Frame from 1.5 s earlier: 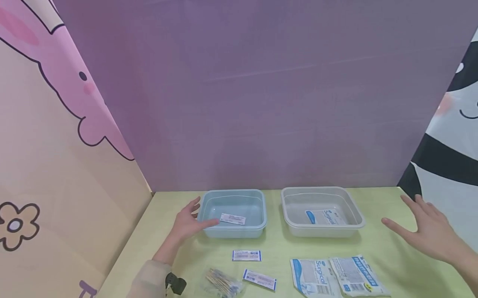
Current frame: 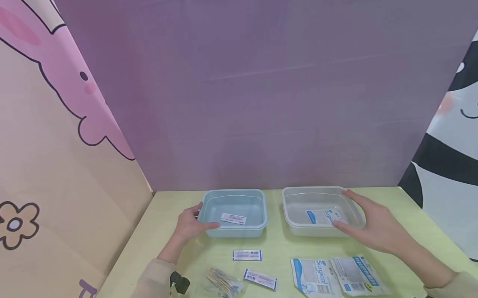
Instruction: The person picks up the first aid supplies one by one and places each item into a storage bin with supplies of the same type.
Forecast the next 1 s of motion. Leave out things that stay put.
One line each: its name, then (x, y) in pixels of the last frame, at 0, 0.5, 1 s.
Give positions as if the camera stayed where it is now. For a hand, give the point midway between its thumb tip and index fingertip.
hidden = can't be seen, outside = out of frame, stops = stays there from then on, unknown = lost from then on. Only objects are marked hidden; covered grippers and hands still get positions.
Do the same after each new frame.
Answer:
right hand: (343, 204) (330, 209) (316, 217)

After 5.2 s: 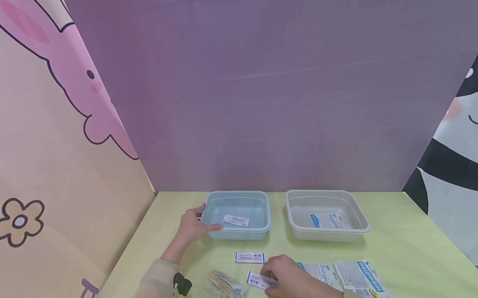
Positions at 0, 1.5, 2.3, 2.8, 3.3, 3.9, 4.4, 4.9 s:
white and blue wrapped bandage: (263, 281) (256, 234) (250, 223) (249, 216) (247, 211) (246, 208) (243, 207) (243, 205)
right hand: (272, 279) (268, 233) (260, 223) (260, 217) (257, 212) (255, 210) (254, 208) (253, 207)

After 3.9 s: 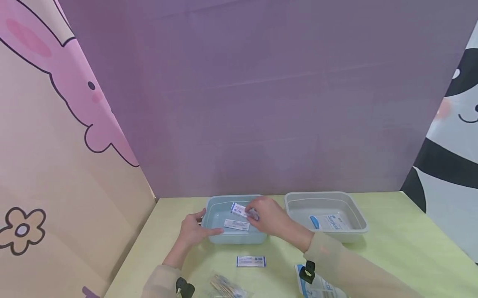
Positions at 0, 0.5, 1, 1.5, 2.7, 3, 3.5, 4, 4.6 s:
white and blue wrapped bandage: (245, 211) (243, 210) (242, 208) (242, 209) (241, 212) (241, 213) (237, 223) stops
right hand: (255, 213) (253, 212) (252, 210) (252, 211) (252, 212) (252, 213) (253, 212) (251, 214) (248, 220)

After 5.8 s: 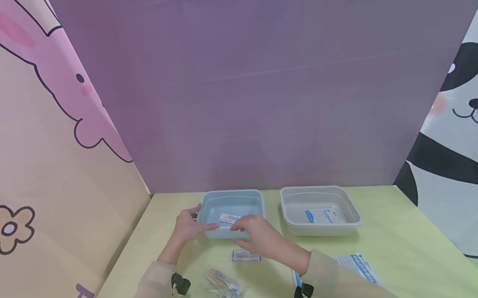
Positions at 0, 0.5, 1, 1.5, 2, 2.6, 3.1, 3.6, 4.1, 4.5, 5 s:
white and blue wrapped bandage: (246, 256) (246, 256) (246, 256) (246, 256) (247, 256) (248, 260) (246, 255) (242, 245) (241, 228) (243, 217) (244, 211)
right hand: (242, 233) (244, 242) (245, 246) (248, 252) (250, 255) (253, 258) (252, 253) (248, 242) (247, 228) (248, 217) (250, 210)

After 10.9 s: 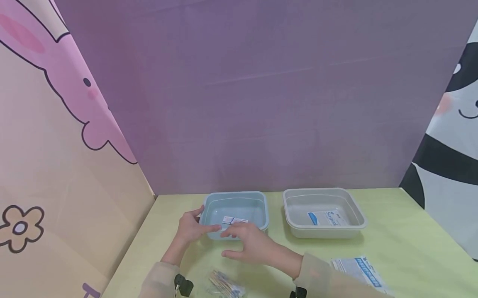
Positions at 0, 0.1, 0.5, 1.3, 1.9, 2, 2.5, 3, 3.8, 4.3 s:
clear bag of cotton swabs: (226, 285) (226, 285) (226, 285) (226, 285) (225, 284) (225, 284) (226, 284) (227, 278) (239, 254) (238, 239)
right hand: (232, 241) (232, 243) (229, 251) (226, 275) (227, 283) (228, 283) (232, 282) (236, 276) (245, 251) (247, 238)

